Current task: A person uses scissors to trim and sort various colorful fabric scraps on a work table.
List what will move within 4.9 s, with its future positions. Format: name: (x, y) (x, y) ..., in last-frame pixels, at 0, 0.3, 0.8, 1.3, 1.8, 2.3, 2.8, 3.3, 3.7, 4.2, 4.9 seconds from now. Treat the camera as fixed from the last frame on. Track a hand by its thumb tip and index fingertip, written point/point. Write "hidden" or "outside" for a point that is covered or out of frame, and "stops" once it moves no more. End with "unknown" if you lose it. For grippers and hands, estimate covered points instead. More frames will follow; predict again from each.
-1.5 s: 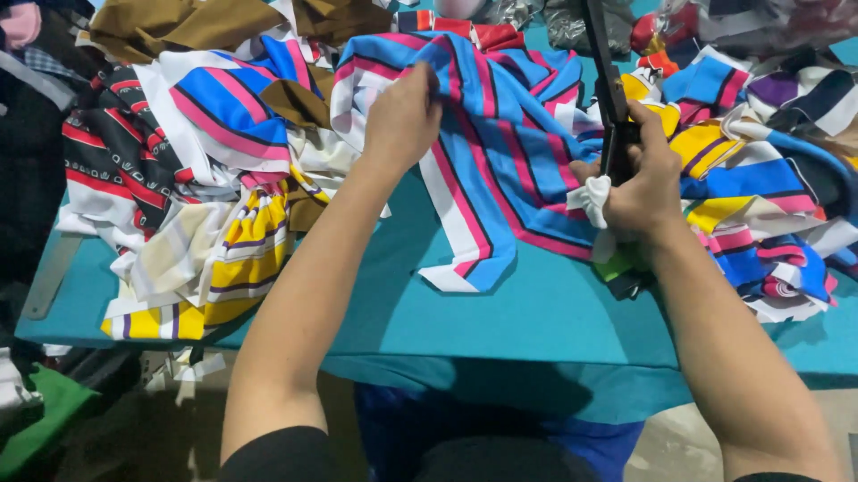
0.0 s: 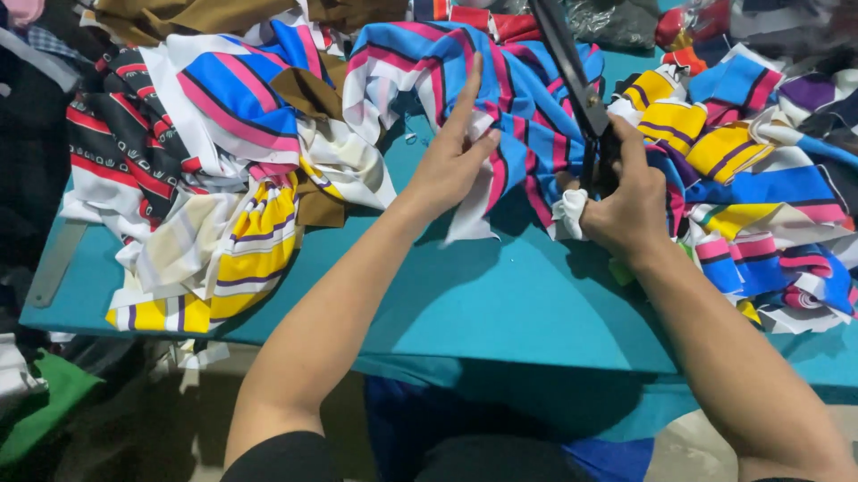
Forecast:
large black scissors: (589, 110) (612, 99) (633, 101) (561, 133) (530, 166) (516, 176) (501, 170) (501, 171) (503, 171) (504, 171) (536, 184)
left hand: (501, 136)/(480, 65) (489, 167)/(535, 129) (489, 184)/(536, 175) (467, 111)/(493, 85) (428, 78)/(424, 41) (439, 88)/(425, 35) (471, 114)/(433, 31) (478, 121)/(438, 34) (481, 125)/(446, 36) (486, 131)/(451, 36) (402, 65)/(418, 44)
right hand: (557, 177)/(601, 115) (569, 162)/(627, 103) (579, 159)/(660, 87) (574, 230)/(544, 175) (624, 222)/(543, 181) (601, 231)/(524, 199) (535, 254)/(502, 208) (516, 259)/(498, 215) (512, 261)/(498, 217) (512, 260)/(498, 216) (561, 265)/(552, 194)

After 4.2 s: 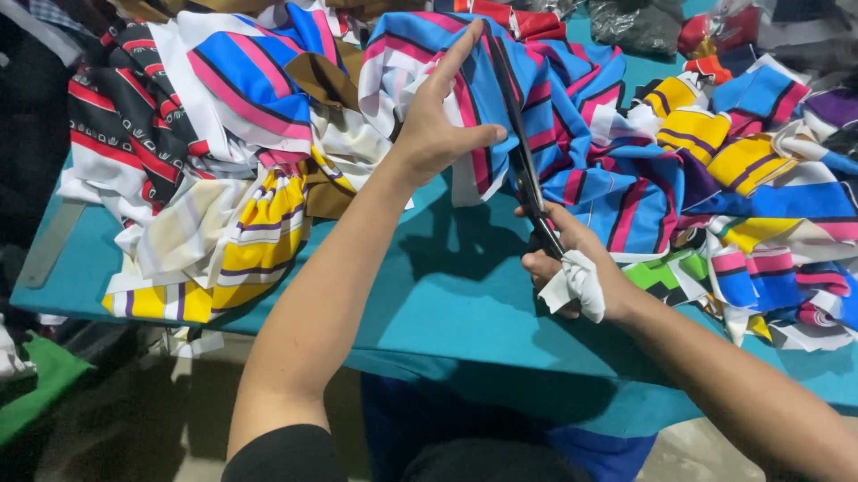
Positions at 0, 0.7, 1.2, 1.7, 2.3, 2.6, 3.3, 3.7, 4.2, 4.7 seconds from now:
large black scissors: (524, 171) (555, 186) (600, 132) (690, 110) (654, 116) (588, 115) (704, 108) (677, 113) (677, 112) (707, 111)
light blue fabric with pink stripes: (536, 118) (519, 112) (512, 113) (515, 119) (537, 115) (533, 123) (541, 120) (531, 119) (533, 118) (534, 110)
left hand: (508, 129)/(478, 29) (424, 56)/(441, 35) (456, 79)/(464, 42) (469, 106)/(487, 68) (519, 139)/(546, 102) (519, 131)/(529, 89) (493, 139)/(539, 98) (482, 111)/(489, 104) (462, 127)/(477, 137) (507, 156)/(488, 184)
right hand: (528, 263)/(514, 217) (577, 271)/(569, 197) (554, 223)/(601, 131) (637, 175)/(683, 105) (589, 187)/(653, 116) (573, 204)/(614, 128) (636, 169)/(690, 115) (618, 185)/(677, 115) (620, 183)/(674, 117) (635, 165)/(712, 109)

